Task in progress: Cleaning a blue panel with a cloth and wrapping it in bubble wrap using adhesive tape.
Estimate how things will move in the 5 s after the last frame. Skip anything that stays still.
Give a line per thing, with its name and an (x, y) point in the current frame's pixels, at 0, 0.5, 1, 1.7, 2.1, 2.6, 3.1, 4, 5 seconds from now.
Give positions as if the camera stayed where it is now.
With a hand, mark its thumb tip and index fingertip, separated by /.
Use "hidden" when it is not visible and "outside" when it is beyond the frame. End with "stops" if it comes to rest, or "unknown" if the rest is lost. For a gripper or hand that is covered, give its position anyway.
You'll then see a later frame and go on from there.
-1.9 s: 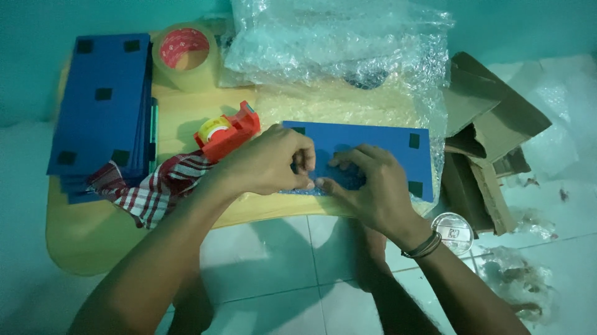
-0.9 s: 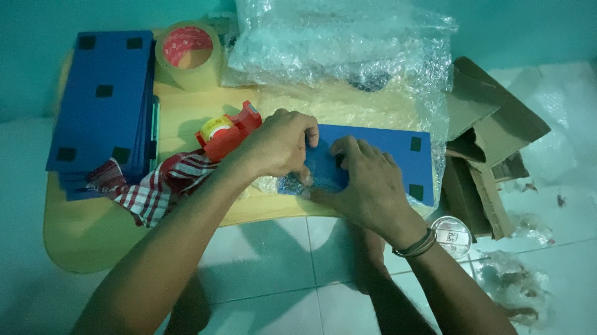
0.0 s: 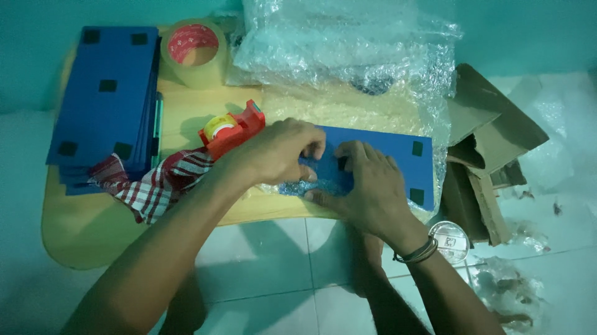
red tape dispenser: (232, 130) (232, 130) (255, 141) (293, 158) (301, 168) (298, 175) (304, 175) (309, 179) (218, 120)
left hand: (311, 179)/(314, 161) (311, 184)/(311, 162) (284, 153)/(283, 135) (261, 165)/(280, 137) (264, 175)/(295, 146) (265, 184)/(286, 145) (276, 179)/(292, 142) (279, 193)/(295, 149) (199, 142)/(201, 87)
right hand: (317, 204)/(339, 155) (320, 204)/(336, 155) (354, 176)/(363, 171) (318, 177)/(321, 148) (310, 195)/(322, 200) (347, 201)/(357, 210) (347, 199)/(363, 209) (353, 202)/(368, 213) (357, 217)/(355, 207)

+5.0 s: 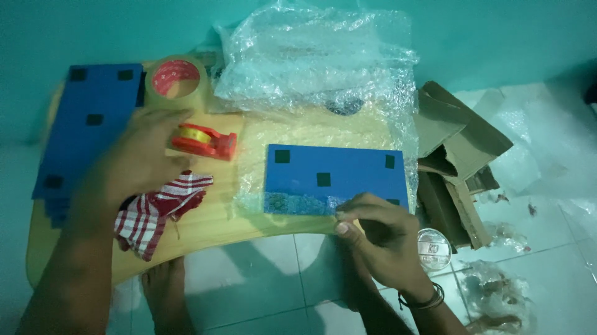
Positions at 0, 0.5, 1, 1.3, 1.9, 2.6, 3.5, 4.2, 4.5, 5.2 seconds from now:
left hand: (184, 164)/(186, 112) (345, 203)/(334, 209) (386, 204)/(370, 196) (364, 199)/(355, 195) (366, 201)/(357, 194) (368, 198)/(362, 196) (354, 186)/(351, 166) (364, 185)/(356, 170) (351, 171)/(340, 170) (274, 217)/(274, 204)
right hand: (338, 230)/(336, 221) (343, 235)/(342, 224) (372, 233)/(381, 192) (374, 213)/(377, 197) (376, 215)/(375, 197) (377, 207)/(377, 186) (369, 212)/(379, 174) (381, 223)/(382, 178) (396, 221)/(393, 193) (416, 227)/(417, 218)

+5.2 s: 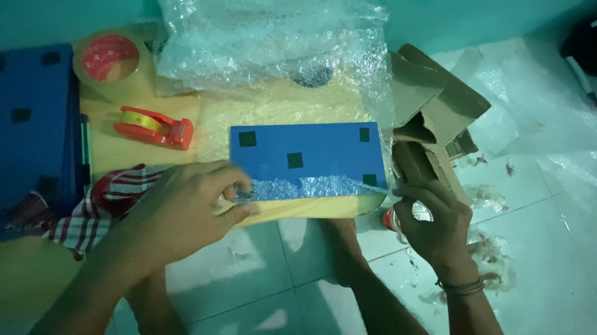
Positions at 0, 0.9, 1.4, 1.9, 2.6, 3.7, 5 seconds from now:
blue panel with black pads and a mirror face: (307, 161) (307, 161) (307, 161) (307, 161) (307, 161) (301, 166) (296, 170)
left hand: (246, 209)/(245, 195) (223, 210)/(221, 198) (226, 205)/(222, 203) (227, 216)/(226, 209) (225, 221)/(228, 210) (237, 242)/(253, 202) (136, 161)/(133, 97)
right hand: (399, 205)/(400, 195) (396, 190)/(397, 165) (396, 187)/(398, 161) (416, 180)/(398, 170) (405, 176)/(393, 177) (333, 229)/(340, 196) (356, 220)/(360, 202)

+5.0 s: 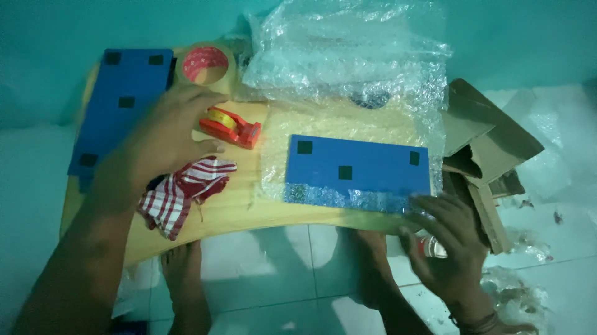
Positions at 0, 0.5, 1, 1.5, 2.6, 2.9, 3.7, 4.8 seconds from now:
red tape dispenser: (229, 128) (315, 183) (328, 186) (314, 184) (304, 177) (219, 135) (197, 146) (197, 146)
left hand: (214, 151)/(221, 97) (287, 184)/(312, 156) (304, 188)/(331, 171) (284, 183)/(312, 156) (281, 186)/(303, 149) (216, 157)/(212, 113) (291, 195)/(293, 160) (438, 201)/(429, 202)
right hand: (402, 232)/(409, 215) (337, 204)/(342, 166) (327, 211)/(335, 205) (358, 217)/(365, 224) (381, 209)/(390, 219) (388, 224)/(376, 210) (367, 227)/(369, 214) (435, 205)/(443, 183)

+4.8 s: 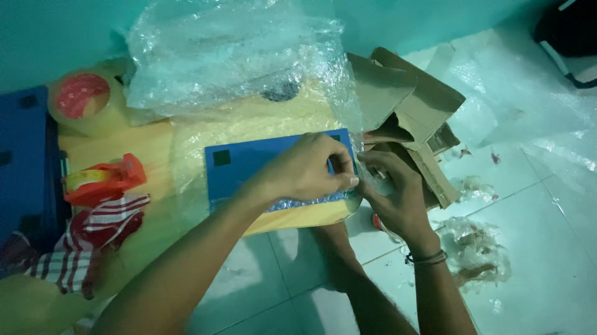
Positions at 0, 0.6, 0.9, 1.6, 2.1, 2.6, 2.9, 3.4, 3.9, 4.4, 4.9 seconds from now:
blue panel with black pads and a mirror face: (280, 172) (279, 172) (280, 172) (282, 170) (281, 173) (274, 176) (274, 176) (274, 176) (270, 173) (271, 184) (259, 207)
clear bubble wrap sheet: (266, 118) (264, 117) (264, 116) (267, 115) (264, 118) (260, 121) (263, 122) (255, 121) (255, 120) (251, 129) (232, 142)
left hand: (351, 178)/(345, 180) (341, 169)/(337, 178) (340, 165)/(337, 176) (336, 163)/(333, 146) (346, 158)/(331, 151) (230, 249)/(225, 211) (209, 246)/(213, 210) (210, 256)/(210, 205) (194, 222)/(190, 209) (168, 219)/(173, 208) (154, 247)/(149, 237)
right hand: (354, 181)/(359, 157) (354, 176)/(359, 154) (357, 180)/(357, 154) (343, 182)/(365, 146) (346, 183)/(363, 152) (332, 235)/(340, 212) (347, 228)/(341, 212) (357, 204)/(343, 200) (362, 200)/(358, 197) (376, 211)/(378, 192) (382, 220)/(372, 203)

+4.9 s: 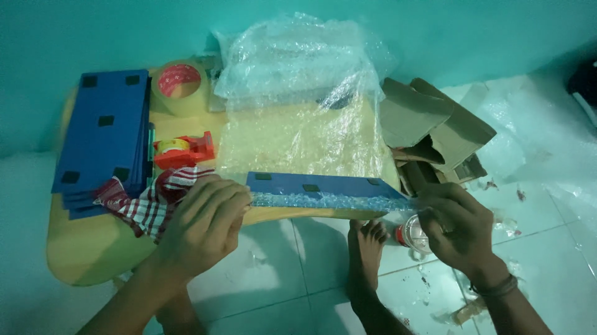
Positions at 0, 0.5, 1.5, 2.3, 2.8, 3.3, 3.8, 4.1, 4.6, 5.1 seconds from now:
blue panel with black pads and a mirror face: (325, 191) (326, 159) (320, 151) (321, 143) stops
clear bubble wrap sheet: (306, 135) (313, 120) (318, 113) (321, 103) (321, 104) (322, 107) (321, 117) (323, 125) (327, 137) (322, 148)
left hand: (244, 205)/(247, 195) (245, 141)/(253, 130) (267, 126)/(251, 107) (257, 66)/(247, 62) (253, 104)/(244, 58) (253, 114)/(244, 69) (237, 116)/(243, 64) (238, 108)/(237, 57) (234, 122)/(247, 74) (241, 138)/(245, 133)
right hand: (427, 222)/(420, 205) (405, 155)/(403, 147) (378, 127)/(399, 105) (415, 52)/(415, 53) (424, 72)/(423, 68) (437, 85)/(426, 94) (403, 145)/(412, 78) (412, 133)/(414, 97) (416, 156)/(405, 120) (388, 158)/(389, 123)

